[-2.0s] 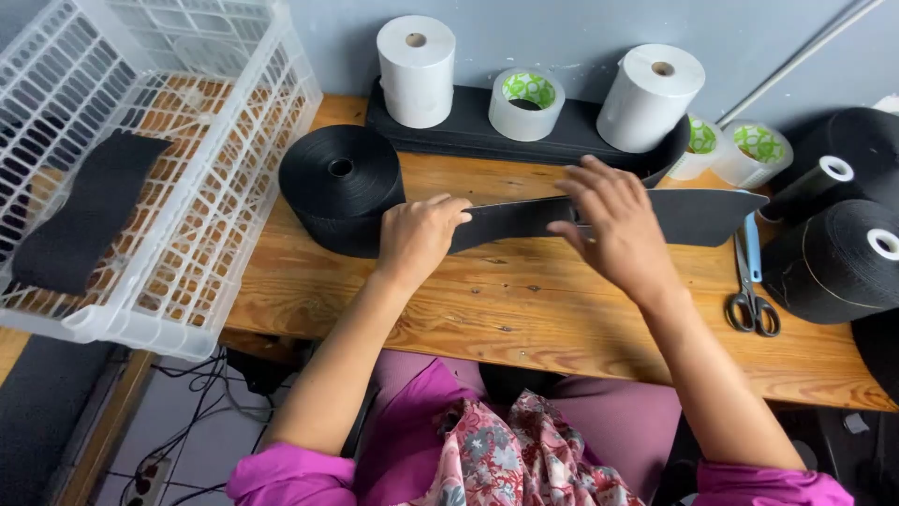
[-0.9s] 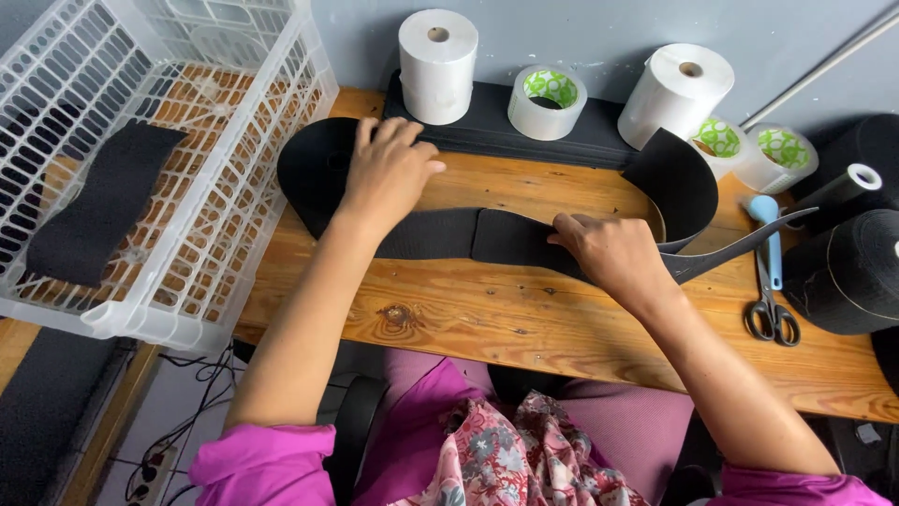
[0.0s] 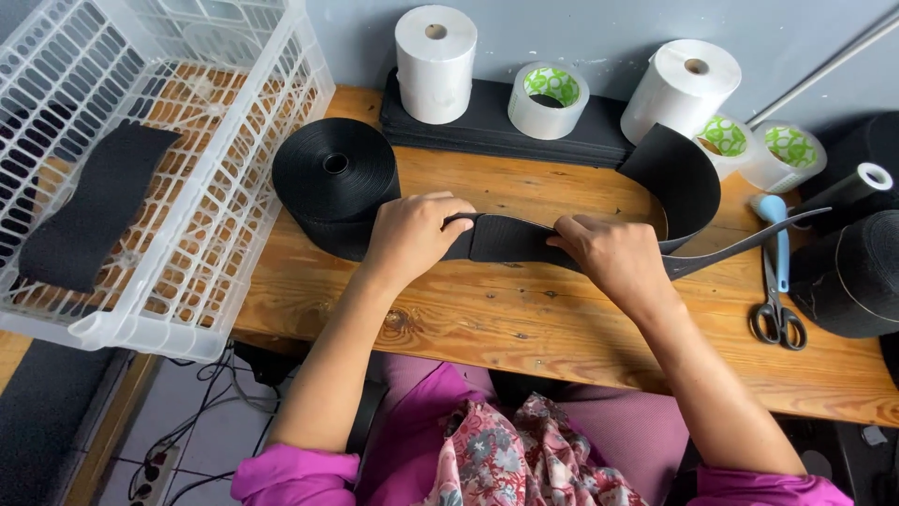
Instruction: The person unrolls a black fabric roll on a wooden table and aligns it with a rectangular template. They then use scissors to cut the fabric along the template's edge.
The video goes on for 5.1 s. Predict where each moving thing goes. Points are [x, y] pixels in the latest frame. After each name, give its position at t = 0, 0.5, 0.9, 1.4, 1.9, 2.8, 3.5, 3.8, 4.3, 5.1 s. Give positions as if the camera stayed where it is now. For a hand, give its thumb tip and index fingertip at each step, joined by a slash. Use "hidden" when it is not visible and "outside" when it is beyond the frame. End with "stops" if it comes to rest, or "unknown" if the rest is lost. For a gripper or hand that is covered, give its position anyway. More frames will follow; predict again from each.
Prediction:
black rectangular template: [663, 264] [626, 266] [595, 278] [580, 283] [552, 274] stops
left hand: [467, 220]/[475, 210] [493, 231]/[499, 222] [450, 226]/[454, 219] [420, 223]/[414, 213] [408, 241]/[421, 217] [566, 312]/[571, 259] [569, 313]/[575, 262] [568, 313]/[576, 262] [571, 314]/[576, 265] [582, 318]/[576, 266]
right hand: [562, 236]/[572, 237] [573, 257]/[583, 243] [687, 294]/[697, 257] [729, 284]/[749, 280] [680, 253]/[693, 241] [679, 254]/[689, 245] [610, 280]/[623, 285] [600, 279]/[609, 277] [623, 311]/[623, 304] [735, 409]/[750, 421]

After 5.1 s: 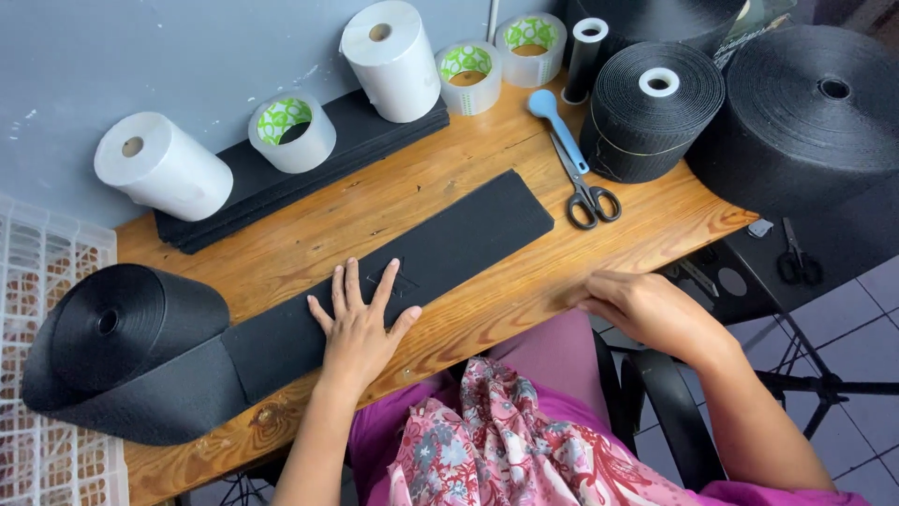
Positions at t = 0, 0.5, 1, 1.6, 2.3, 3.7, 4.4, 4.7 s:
left hand: [416, 308]/[392, 263] [410, 303]/[387, 259] [499, 251]/[462, 186] [490, 249]/[479, 202] stops
right hand: [573, 307]/[591, 309] [509, 183]/[519, 181] [485, 172]/[488, 171] [493, 159]/[486, 159] [509, 148]/[498, 150] [529, 155]/[522, 161] stops

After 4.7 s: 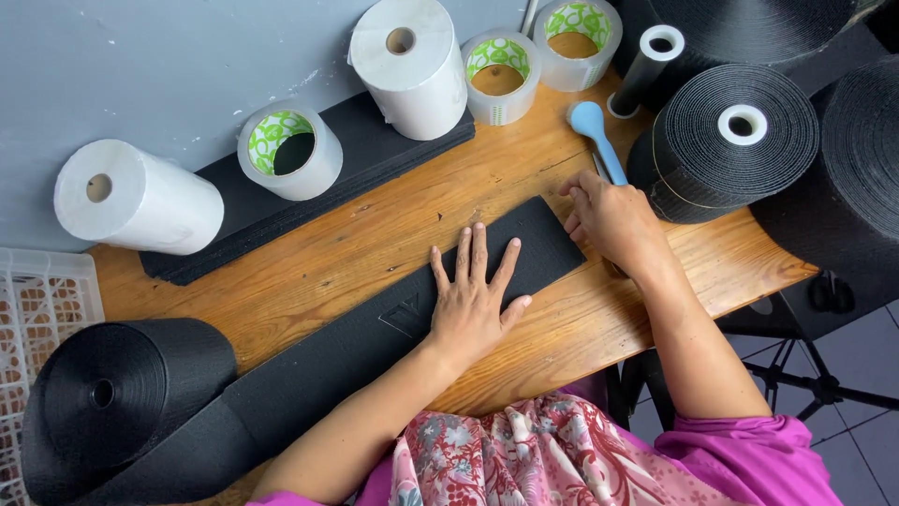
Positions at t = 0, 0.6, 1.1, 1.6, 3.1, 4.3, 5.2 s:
right hand: [573, 193]/[563, 196] [576, 198]/[571, 200] [553, 205]/[551, 199] [546, 209]/[548, 196] [541, 207]/[538, 183] [564, 221]/[555, 221] [558, 215]/[557, 221]

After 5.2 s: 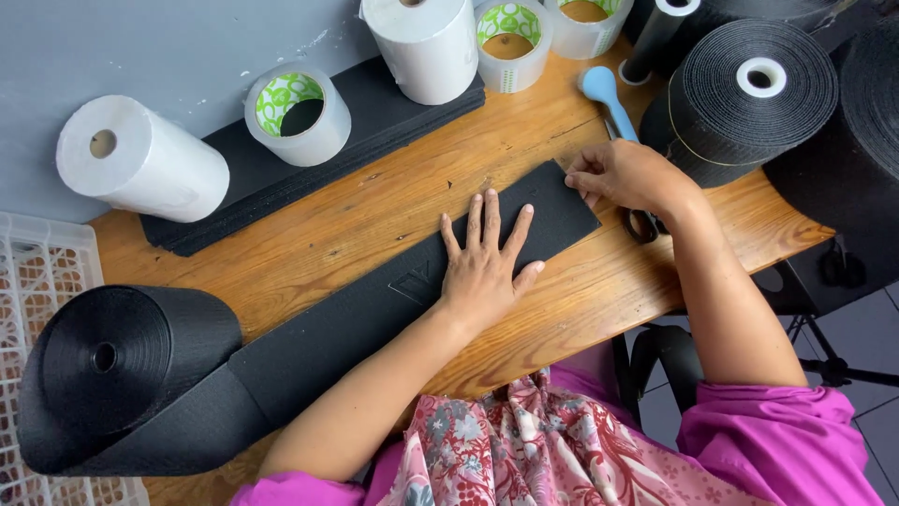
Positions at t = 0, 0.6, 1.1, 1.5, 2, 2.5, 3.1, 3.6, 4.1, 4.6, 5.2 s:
black fabric roll with loose end: [125, 365] [125, 365] [125, 365] [125, 365] [125, 362] [116, 340] [101, 336] [79, 356] [95, 358] stops
black rectangular template: [417, 285] [415, 285] [418, 276] [446, 266] [475, 242] [479, 233] [477, 223] [482, 222] [522, 188] [525, 180] [526, 181]
left hand: [538, 266]/[528, 208] [538, 266]/[527, 210] [538, 265]/[525, 209] [537, 275]/[519, 211] [277, 333]/[270, 303] [165, 340]/[151, 298] [275, 318]/[271, 298] [297, 325]/[302, 299] [344, 287]/[345, 267] [351, 285]/[351, 262] [388, 336]/[356, 269]
right hand: [569, 180]/[568, 187] [561, 178]/[567, 180] [548, 176]/[572, 170] [571, 161]/[599, 149] [593, 144]/[623, 130] [596, 137]/[626, 125] [596, 133]/[628, 120] [597, 109]/[630, 97] [641, 48]/[674, 35] [649, 34]/[683, 23] [649, 41]/[679, 24]

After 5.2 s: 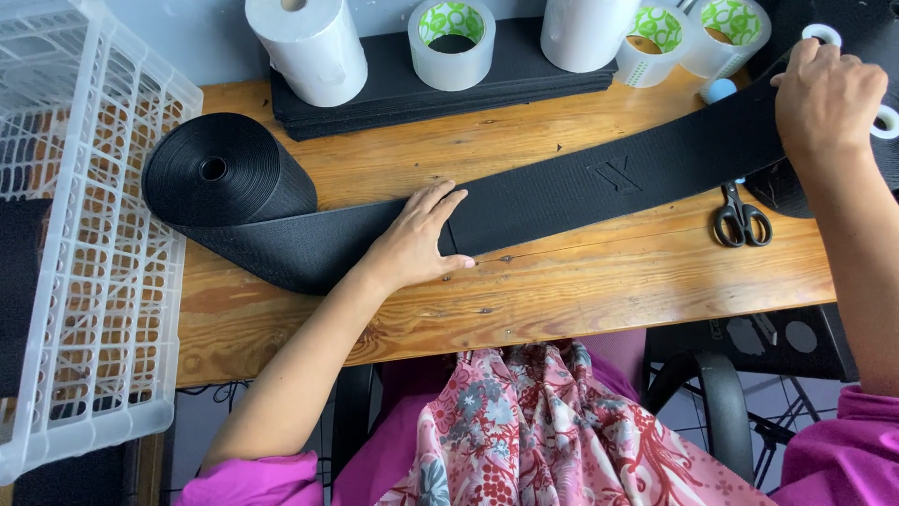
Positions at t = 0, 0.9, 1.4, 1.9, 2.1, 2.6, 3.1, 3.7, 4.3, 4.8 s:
black-handled scissors: [739, 214] [739, 214] [739, 214] [739, 214] [739, 214] [739, 214] [739, 214] [737, 210] [699, 220] [674, 227]
left hand: [470, 264]/[463, 192] [476, 259]/[463, 197] [477, 255]/[472, 202] stops
right hand: [775, 76]/[812, 65] [781, 74]/[819, 65] [777, 84]/[820, 72] [786, 81]/[831, 65] [780, 77]/[840, 58] [615, 202]/[651, 168] [496, 244]/[507, 197] [712, 196]/[746, 176] [714, 165]/[737, 136] [703, 173]/[730, 140]

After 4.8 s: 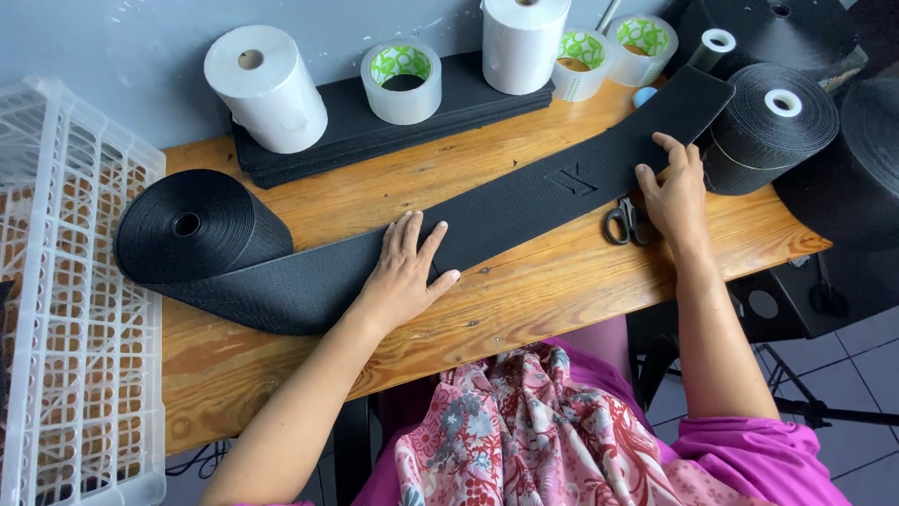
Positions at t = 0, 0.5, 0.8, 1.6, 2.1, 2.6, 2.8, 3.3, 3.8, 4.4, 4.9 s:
black roll with white core and rubber band: [767, 126] [767, 126] [769, 125] [741, 119] [765, 117] stops
right hand: [642, 168]/[658, 136] [653, 167]/[664, 142] [680, 154]/[691, 145] [638, 135]/[651, 146] [651, 162]/[657, 163] [655, 163]/[683, 135] [697, 154]/[692, 153] [693, 154]/[691, 177] [695, 157]/[689, 163] [753, 118]/[742, 127] [730, 120]/[743, 103]

